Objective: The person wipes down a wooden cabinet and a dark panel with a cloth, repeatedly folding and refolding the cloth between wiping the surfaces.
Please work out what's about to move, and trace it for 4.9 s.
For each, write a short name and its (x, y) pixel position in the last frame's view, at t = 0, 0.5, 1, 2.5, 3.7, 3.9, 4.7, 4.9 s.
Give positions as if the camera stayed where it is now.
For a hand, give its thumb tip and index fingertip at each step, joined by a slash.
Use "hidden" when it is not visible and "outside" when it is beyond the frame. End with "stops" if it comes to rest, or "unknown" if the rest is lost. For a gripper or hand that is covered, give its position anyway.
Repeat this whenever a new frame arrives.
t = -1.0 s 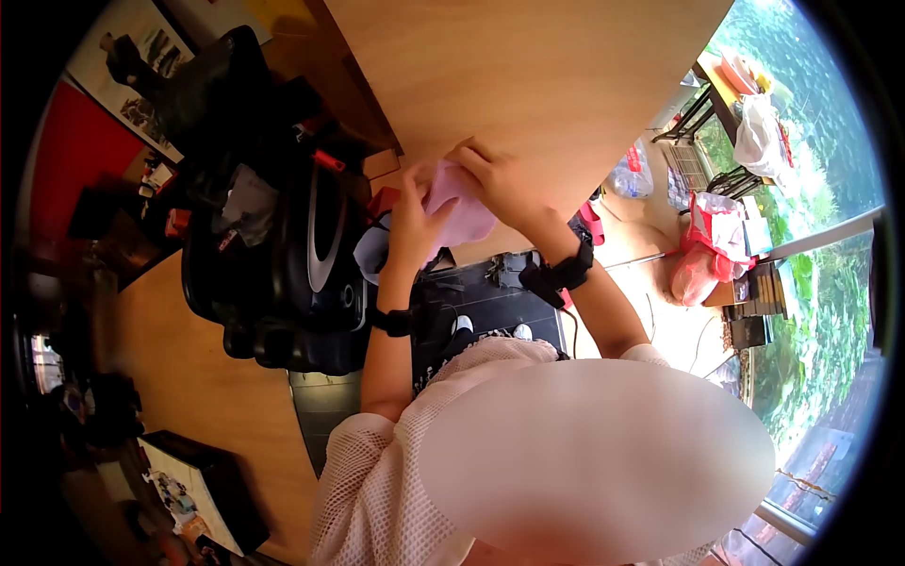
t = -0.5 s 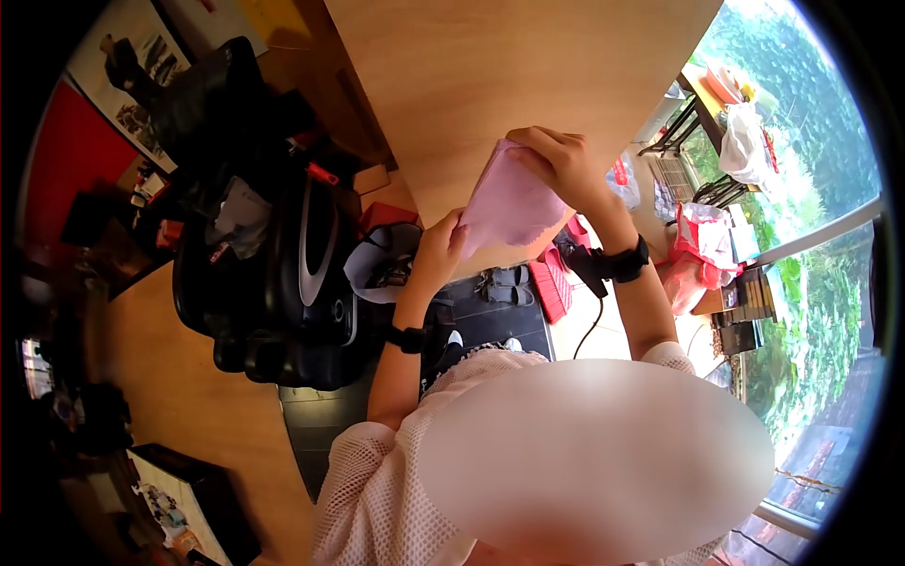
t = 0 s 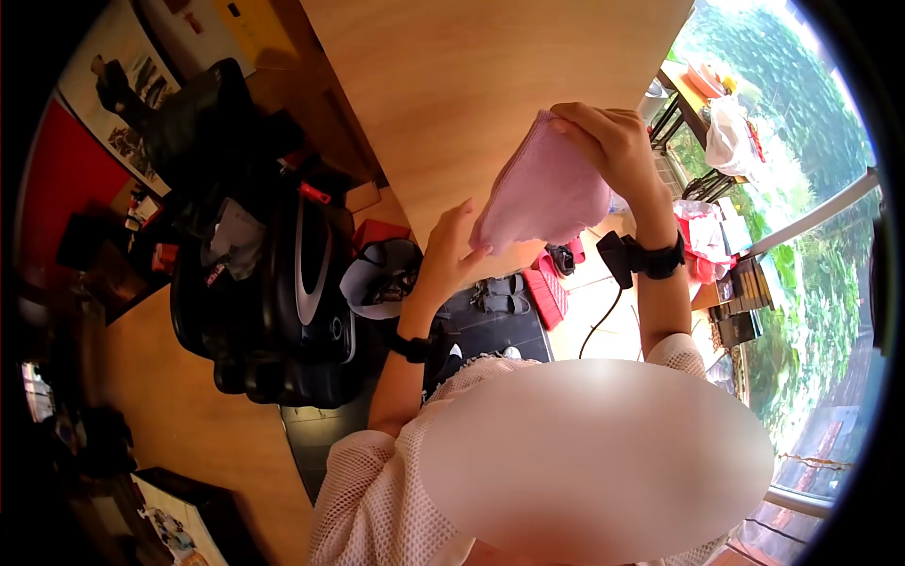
pink cloth: (544, 188) (550, 191) (567, 198) (511, 288) (485, 269) (507, 264) (527, 239) (536, 256)
left hand: (486, 237)/(471, 207) (487, 239)/(479, 236) (490, 263)/(479, 258) (447, 252)/(480, 238) (430, 260)/(459, 232) (463, 250)/(474, 242) (487, 243)/(485, 221) (468, 241)/(482, 234)
right hand: (561, 124)/(560, 111) (581, 120)/(588, 120) (607, 121)/(613, 120) (554, 159)/(531, 179) (532, 252)/(516, 244) (535, 255)/(524, 240) (557, 240)/(548, 221) (561, 249)/(551, 247)

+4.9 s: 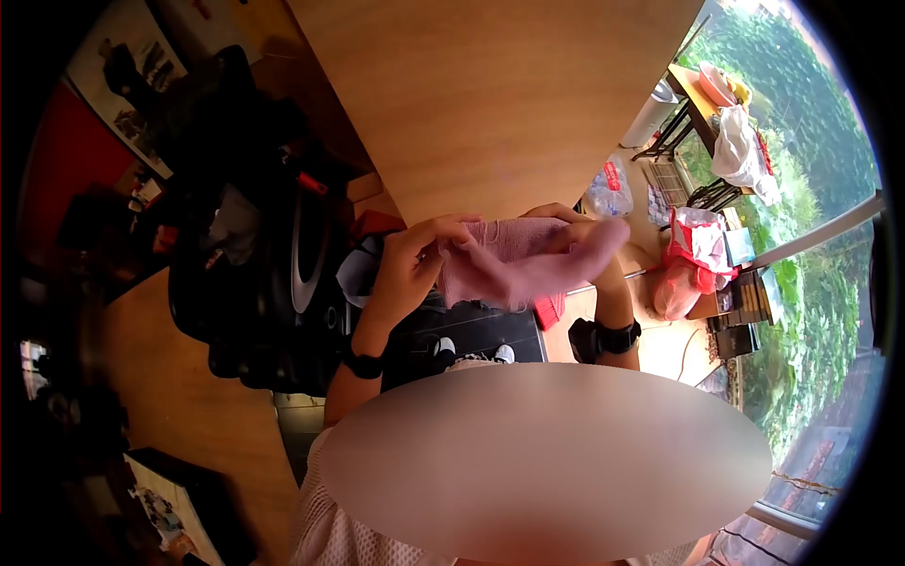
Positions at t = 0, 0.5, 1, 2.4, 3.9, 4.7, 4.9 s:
pink cloth: (520, 260) (505, 264) (462, 261) (429, 152) (439, 180) (536, 148) (560, 89)
left hand: (449, 242)/(464, 236) (441, 241)/(454, 237) (407, 246)/(406, 234) (379, 157)/(374, 149) (455, 203)/(425, 181) (549, 175)/(521, 150) (580, 132)/(548, 98)
right hand: (548, 253)/(537, 251) (558, 241)/(538, 224) (519, 236)/(503, 217) (474, 136)/(480, 112) (437, 197)/(425, 178) (508, 155)/(516, 138) (534, 103)/(547, 84)

